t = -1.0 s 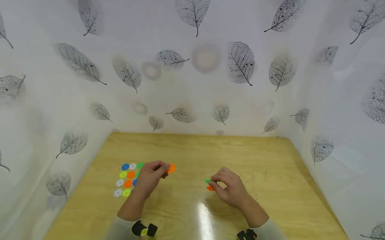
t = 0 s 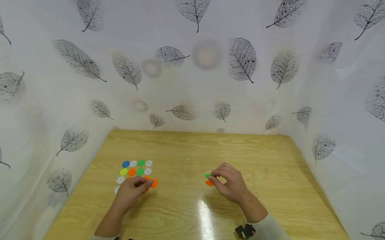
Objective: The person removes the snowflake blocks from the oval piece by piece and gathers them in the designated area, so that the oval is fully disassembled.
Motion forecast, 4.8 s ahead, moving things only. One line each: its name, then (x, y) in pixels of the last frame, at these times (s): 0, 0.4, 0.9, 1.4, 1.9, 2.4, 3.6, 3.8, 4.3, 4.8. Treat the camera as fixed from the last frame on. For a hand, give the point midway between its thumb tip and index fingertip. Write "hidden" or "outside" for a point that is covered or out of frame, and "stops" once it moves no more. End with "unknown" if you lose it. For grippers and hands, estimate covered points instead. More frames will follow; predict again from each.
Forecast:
orange snowflake block: (153, 183) (146, 194) (143, 198) (136, 198) stops
green snowflake block: (208, 175) (207, 176) (207, 176) (206, 176) (206, 176) (207, 176) (198, 176) (198, 176) (193, 170) (167, 168)
orange snowflake block: (209, 183) (209, 183) (209, 183) (208, 183) (208, 183) (208, 183) (200, 182) (199, 183) (204, 182) (208, 182)
left hand: (151, 183) (144, 193) (141, 199) (133, 198) (131, 198) (134, 194) (197, 176) (197, 176) (190, 170) (162, 169)
right hand: (208, 179) (208, 179) (208, 179) (207, 179) (207, 179) (207, 180) (200, 180) (199, 179) (196, 181) (200, 180)

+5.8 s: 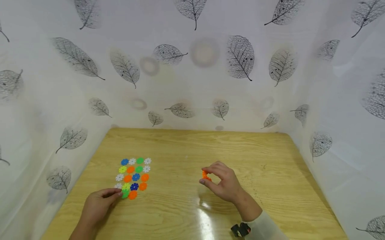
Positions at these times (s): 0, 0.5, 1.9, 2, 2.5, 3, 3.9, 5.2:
orange snowflake block: (204, 173) (204, 174) (201, 176) (200, 178) (196, 181) (194, 181) (178, 177) hidden
orange snowflake block: (208, 179) (209, 179) (207, 182) (206, 183) (204, 185) (200, 183) (194, 179) hidden
left hand: (122, 192) (121, 194) (156, 185) (164, 186) (188, 182) (191, 184) (173, 178) unknown
right hand: (200, 177) (201, 177) (197, 180) (197, 181) (192, 183) (191, 183) (197, 179) unknown

